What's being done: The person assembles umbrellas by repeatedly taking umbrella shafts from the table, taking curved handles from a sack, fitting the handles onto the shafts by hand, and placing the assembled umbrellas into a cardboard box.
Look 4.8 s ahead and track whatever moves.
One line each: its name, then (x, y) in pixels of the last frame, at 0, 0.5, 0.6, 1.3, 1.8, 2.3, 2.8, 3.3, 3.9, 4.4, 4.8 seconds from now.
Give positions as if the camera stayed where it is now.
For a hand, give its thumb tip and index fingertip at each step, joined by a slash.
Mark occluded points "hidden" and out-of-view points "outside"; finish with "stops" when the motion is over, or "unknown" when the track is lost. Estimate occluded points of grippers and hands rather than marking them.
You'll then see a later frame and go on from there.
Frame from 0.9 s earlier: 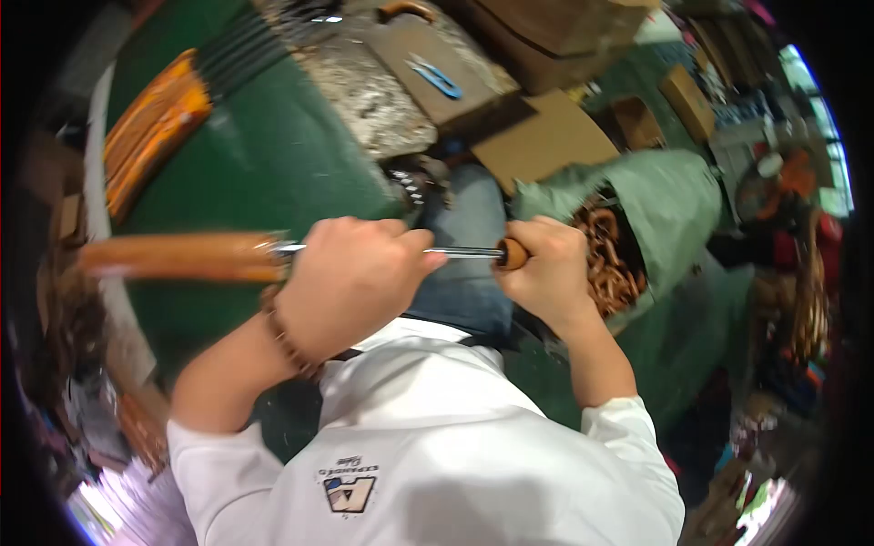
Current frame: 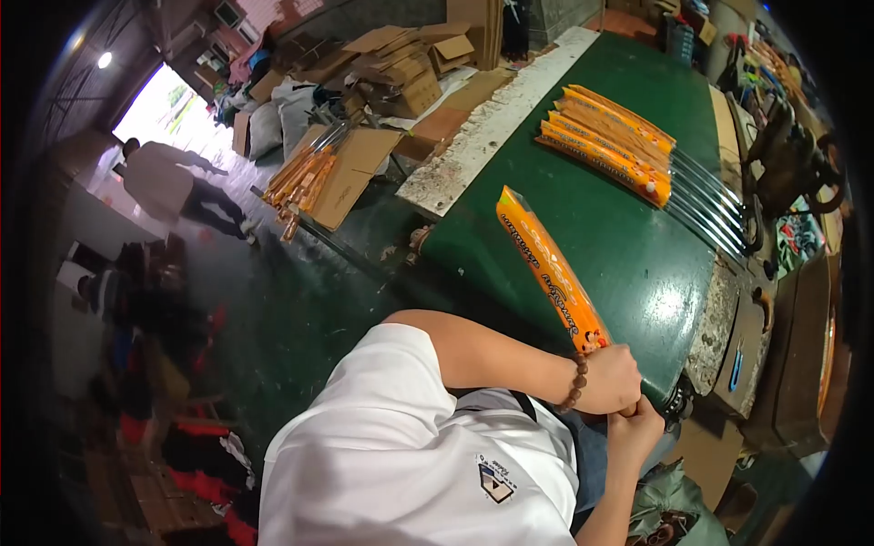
umbrella in orange sleeve: (564, 291) (585, 298) (584, 298) hidden (831, 370) (831, 370) hidden hidden hidden hidden hidden
umbrella in orange sleeve: (631, 180) (631, 180) (631, 180) (631, 180) (631, 180) (625, 237) (612, 304) (604, 325) (590, 337) (579, 313) (575, 292)
curved brown umbrella handle: hidden hidden hidden hidden hidden hidden (689, 526) (695, 490) (681, 502) (667, 483) (671, 490)
left hand: (620, 388)/(608, 383) (614, 418)/(640, 408) (617, 442)/(658, 430) (630, 455)/(670, 439) (701, 260)/(710, 244) (684, 298)/(685, 290) (667, 389)/(672, 379) (662, 403)/(666, 394) (672, 446)/(673, 440) (662, 441)/(664, 432) (636, 358)/(631, 348)
right hand: (619, 413)/(625, 422) (622, 404)/(626, 403) (620, 410)/(624, 408) unknown

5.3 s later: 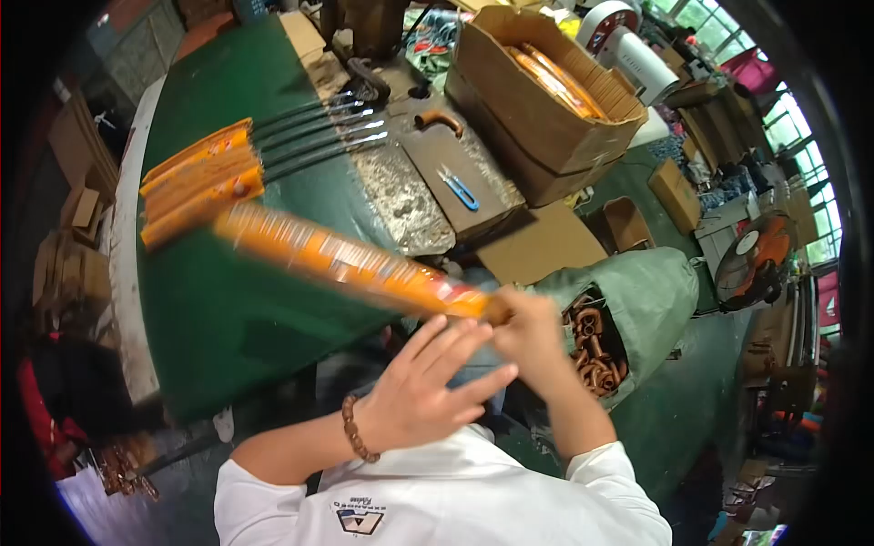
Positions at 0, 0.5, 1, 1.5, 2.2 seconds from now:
umbrella in orange sleeve: (366, 269) (566, 81) (566, 81) (566, 81) hidden
umbrella in orange sleeve: (242, 191) (242, 191) (242, 191) (251, 208) (317, 281)
left hand: (473, 389)/(501, 348) (423, 346)/(423, 294) (324, 178)/(322, 155) (316, 188)/(308, 183) (364, 284)/(365, 274)
right hand: (496, 327)/(493, 320) (626, 194)/(636, 186) (560, 360)/(564, 361) (570, 356)/(568, 357) (567, 363)/(565, 367)

